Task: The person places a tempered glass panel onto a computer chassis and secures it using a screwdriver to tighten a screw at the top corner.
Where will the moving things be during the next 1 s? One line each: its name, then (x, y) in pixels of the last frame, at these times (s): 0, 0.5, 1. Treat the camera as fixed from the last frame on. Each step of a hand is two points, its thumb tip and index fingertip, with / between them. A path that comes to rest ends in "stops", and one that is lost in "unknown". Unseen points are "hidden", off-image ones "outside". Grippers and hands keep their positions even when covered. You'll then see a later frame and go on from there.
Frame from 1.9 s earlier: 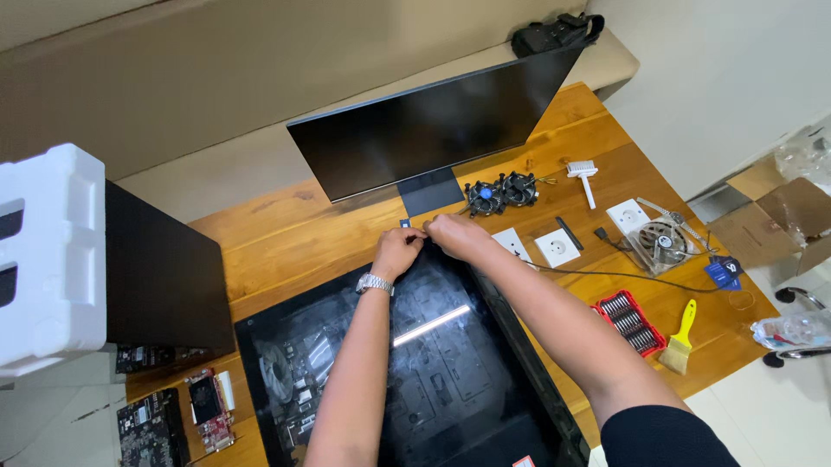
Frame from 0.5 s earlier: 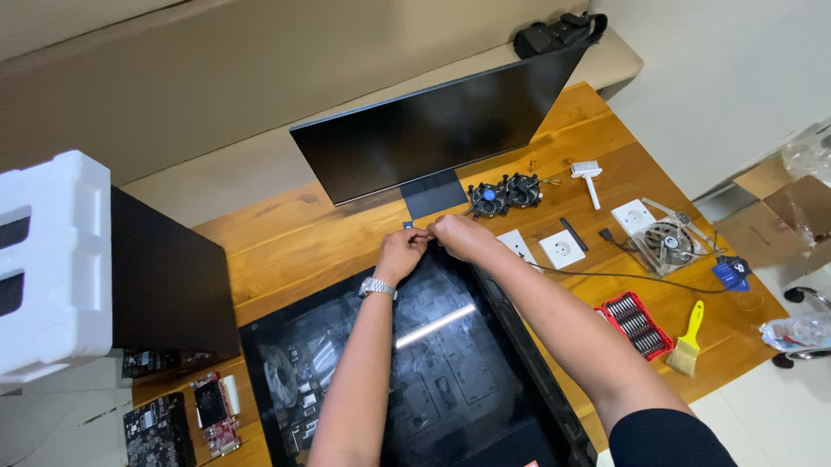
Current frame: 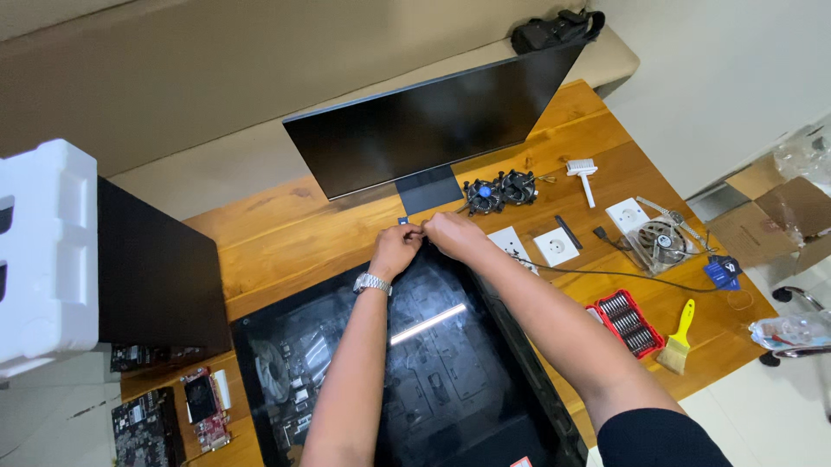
left hand: (419, 239)/(424, 229) (418, 239)/(425, 230) (437, 240)/(436, 236)
right hand: (430, 235)/(437, 237) (429, 232)/(437, 238) (503, 259)/(503, 277)

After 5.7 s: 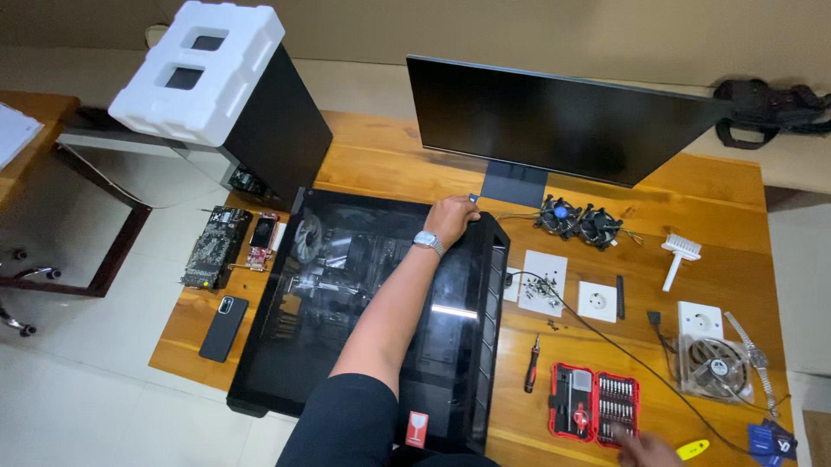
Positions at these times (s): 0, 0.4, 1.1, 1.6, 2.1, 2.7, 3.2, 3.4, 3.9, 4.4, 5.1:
red and black screwdriver: (532, 366) (532, 366) (532, 366) (532, 366) (532, 366) (532, 366) (532, 366) (532, 366) (532, 366) (532, 366) (536, 348)
left hand: (479, 213)/(475, 215) (482, 218)/(483, 218) (480, 217)/(481, 215) (385, 186)/(376, 180) (258, 313)/(243, 292) (251, 346)/(237, 330) (252, 344)/(239, 330) (253, 346)/(243, 331) (253, 343)/(249, 332) (258, 343)/(254, 326) (345, 391)/(327, 358)
right hand: (611, 422)/(621, 460) (504, 259)/(510, 266) (483, 217)/(486, 218) (489, 213)/(485, 215) (486, 215)/(489, 219) (472, 206)/(494, 214) (489, 208)/(486, 210) (496, 208)/(488, 214) (485, 209)/(490, 212) (516, 219)/(517, 211) (533, 371)/(531, 364)

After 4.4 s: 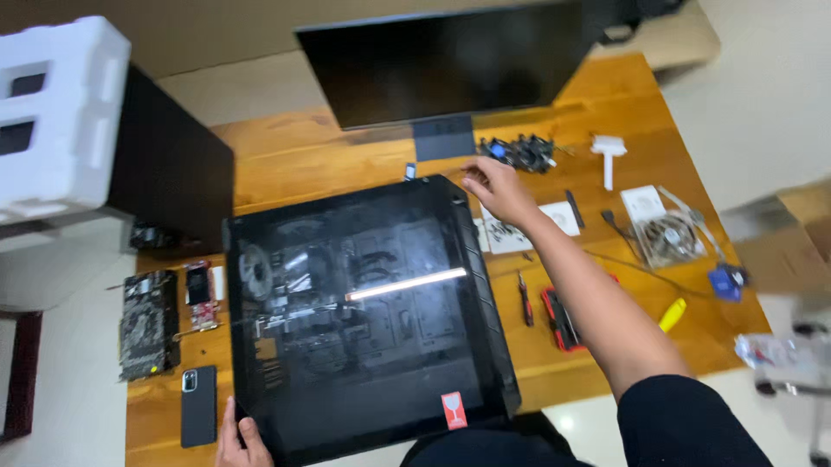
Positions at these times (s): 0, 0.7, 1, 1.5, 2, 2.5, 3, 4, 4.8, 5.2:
red and black screwdriver: (525, 300) (519, 292) (534, 306) (657, 366) (610, 388) (524, 348) (477, 284) (442, 147) (432, 153) (436, 139)
left hand: (243, 416)/(230, 399) (362, 420)/(329, 397) (467, 416)/(455, 395) (627, 352)/(609, 312) (571, 358)/(569, 360) (498, 386)/(497, 380) (455, 308)/(449, 309) (437, 172)/(435, 168) (430, 170)/(434, 164) (426, 170)/(423, 152)
right hand: (463, 180)/(461, 171) (521, 314)/(517, 309) (524, 325)/(535, 326) (623, 383)/(641, 379) (611, 399)/(599, 379) (518, 345)/(500, 346) (468, 275)/(469, 285) (442, 134)/(450, 138) (430, 147)/(436, 145) (443, 129)/(443, 127)

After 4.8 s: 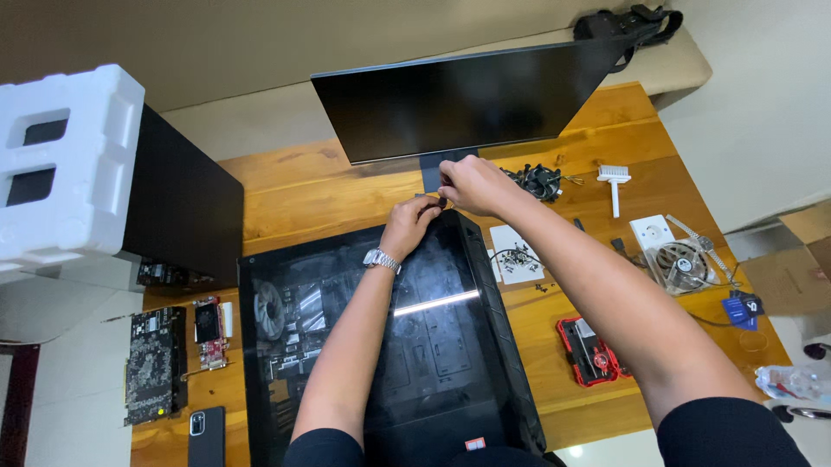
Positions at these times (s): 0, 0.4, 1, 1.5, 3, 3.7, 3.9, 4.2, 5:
red and black screwdriver: (444, 195) (449, 183) (479, 242) (468, 207) (441, 203) (434, 200) (436, 202) (429, 203) (442, 200)
left hand: (439, 208)/(443, 202) (437, 209)/(434, 191) (462, 217)/(450, 191) (424, 209)/(433, 192) (431, 219)/(440, 209) (443, 212)/(436, 208) stops
right hand: (442, 189)/(447, 186) (455, 173)/(455, 171) (498, 250)/(473, 250) (486, 217)/(482, 207) (444, 196)/(446, 193) (429, 184)/(444, 182) (439, 195)/(431, 175) (438, 196)/(437, 188) (441, 198)/(446, 183)

